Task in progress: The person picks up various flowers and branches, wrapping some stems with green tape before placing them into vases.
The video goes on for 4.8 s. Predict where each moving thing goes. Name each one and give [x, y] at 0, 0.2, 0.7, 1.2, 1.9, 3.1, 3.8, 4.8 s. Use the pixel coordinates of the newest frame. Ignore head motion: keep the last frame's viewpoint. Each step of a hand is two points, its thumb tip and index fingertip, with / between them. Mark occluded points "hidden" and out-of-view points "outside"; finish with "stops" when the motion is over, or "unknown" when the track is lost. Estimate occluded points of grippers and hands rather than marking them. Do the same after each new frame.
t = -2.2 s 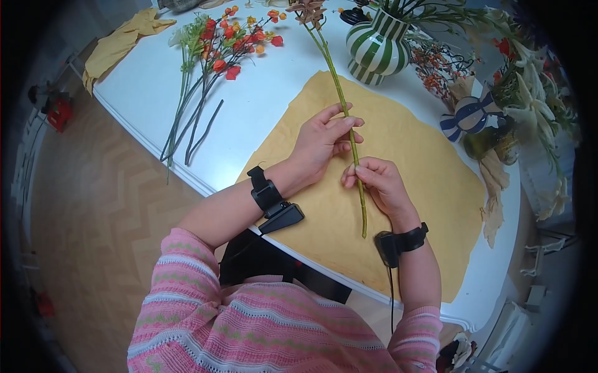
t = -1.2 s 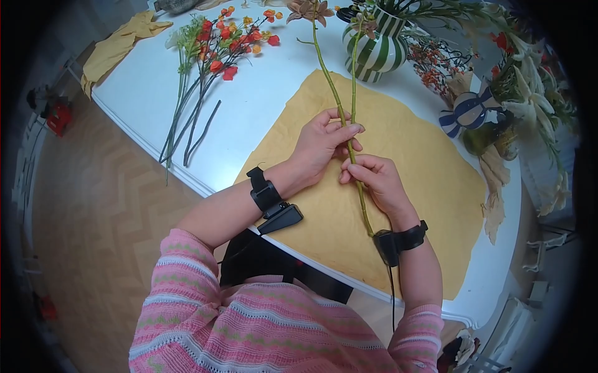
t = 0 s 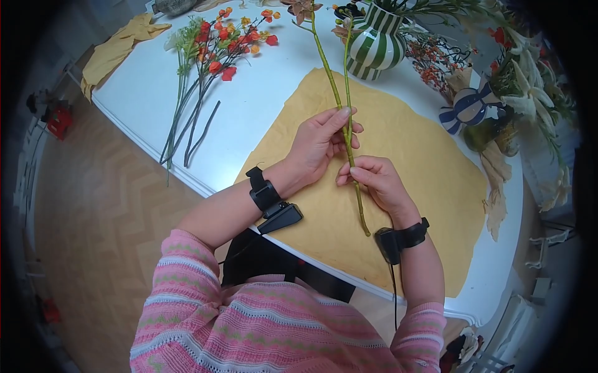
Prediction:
left hand: [344, 111]/[353, 113] [345, 111]/[354, 114] [347, 113]/[353, 117] [348, 114]/[351, 119] [343, 111]/[344, 116] [333, 109]/[335, 100] stops
right hand: [354, 170]/[342, 172] [353, 170]/[342, 172] [353, 173]/[343, 171] [353, 172]/[344, 172] [357, 167]/[345, 169] [360, 164]/[348, 167] [361, 160]/[349, 167] unknown

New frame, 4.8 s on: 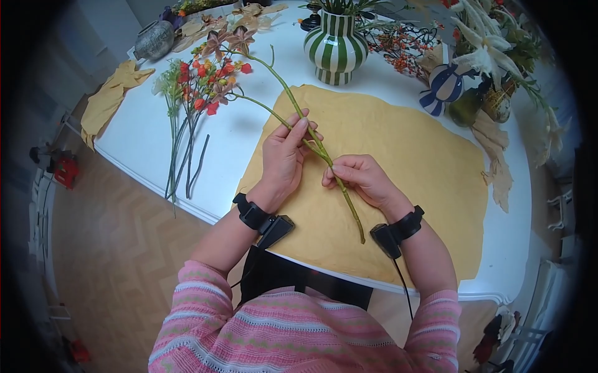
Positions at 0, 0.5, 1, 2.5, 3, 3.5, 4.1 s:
brown orchid with forked green stem: [296, 105] [292, 104] [280, 80] outside outside outside outside
left hand: [303, 122]/[306, 111] [301, 122]/[303, 112] [291, 95]/[294, 86] unknown

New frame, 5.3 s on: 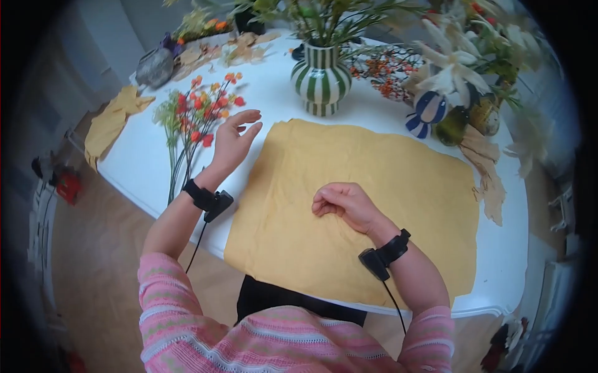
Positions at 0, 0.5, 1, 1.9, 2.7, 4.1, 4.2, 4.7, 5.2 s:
red-orange lantern flower branch: [189, 145] [184, 152] [199, 149] [213, 107] [272, 128] [273, 132] stops
left hand: [257, 123]/[255, 112] [189, 170]/[183, 161] [204, 164]/[201, 163] [214, 129]/[225, 125] [285, 149]/[289, 147] [292, 154]/[293, 145] [293, 155]/[294, 145] stops
right hand: [325, 191]/[317, 200] [323, 189]/[317, 200] [323, 190]/[316, 199] [322, 192]/[315, 201] [322, 190]/[310, 186] [317, 199]/[309, 197] stops

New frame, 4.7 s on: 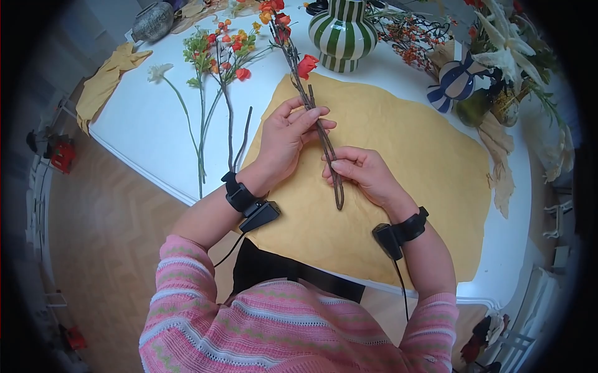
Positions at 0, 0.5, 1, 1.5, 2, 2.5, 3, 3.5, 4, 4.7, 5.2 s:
red-orange lantern flower branch: [296, 78] [294, 80] [293, 78] [291, 78] [289, 78] [284, 82] [282, 80] [285, 79] [287, 78] [289, 78] [292, 69]

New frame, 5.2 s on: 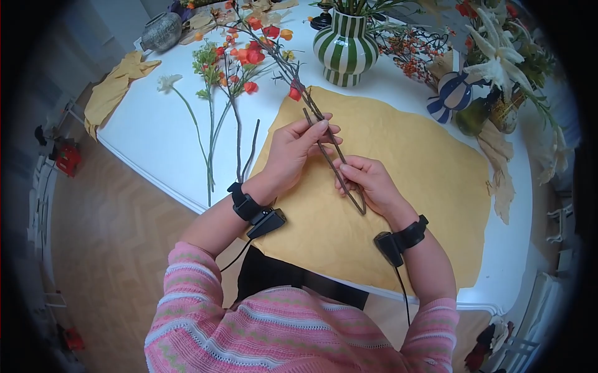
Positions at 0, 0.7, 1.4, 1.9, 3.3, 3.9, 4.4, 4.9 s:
red-orange lantern flower branch: [298, 86] [264, 37] outside outside outside outside outside outside
left hand: [322, 122]/[330, 118] [316, 84]/[324, 87] outside outside [353, 9]/[349, 7] [351, 13]/[349, 8] [352, 2]/[343, 2] [341, 72]/[335, 57]
right hand: [344, 166]/[333, 167] [363, 151]/[345, 154] [364, 153]/[346, 158] [360, 154]/[344, 160] [356, 159]/[342, 160] [355, 161]/[343, 160] [354, 161]/[342, 160] [350, 163]/[339, 161]

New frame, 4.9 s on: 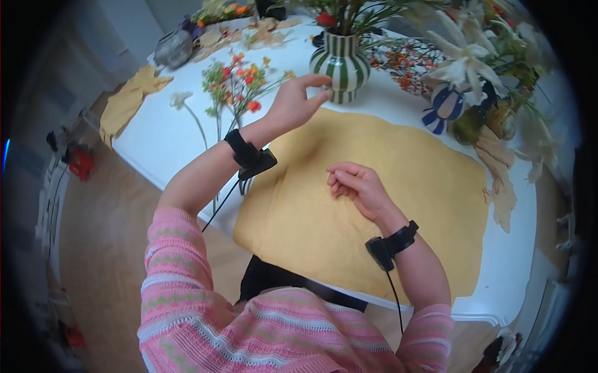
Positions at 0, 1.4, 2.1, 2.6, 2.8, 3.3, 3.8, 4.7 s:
red-orange lantern flower branch: [237, 116] [219, 117] [213, 86] [223, 88] [226, 98] [242, 101] [237, 99] [217, 131]
left hand: [328, 91]/[324, 77] [235, 136]/[232, 144] [248, 126]/[253, 128] [266, 136]/[270, 131] [255, 122]/[271, 113] [276, 125]/[287, 108] [282, 142]/[284, 124] [257, 162]/[261, 146]
right hand: [339, 174]/[329, 173] [317, 172]/[312, 172] [249, 153]/[246, 151] [270, 162]/[266, 160] [284, 173]/[276, 171] [304, 187]/[290, 192] [307, 186]/[296, 184] [301, 193]/[290, 206]

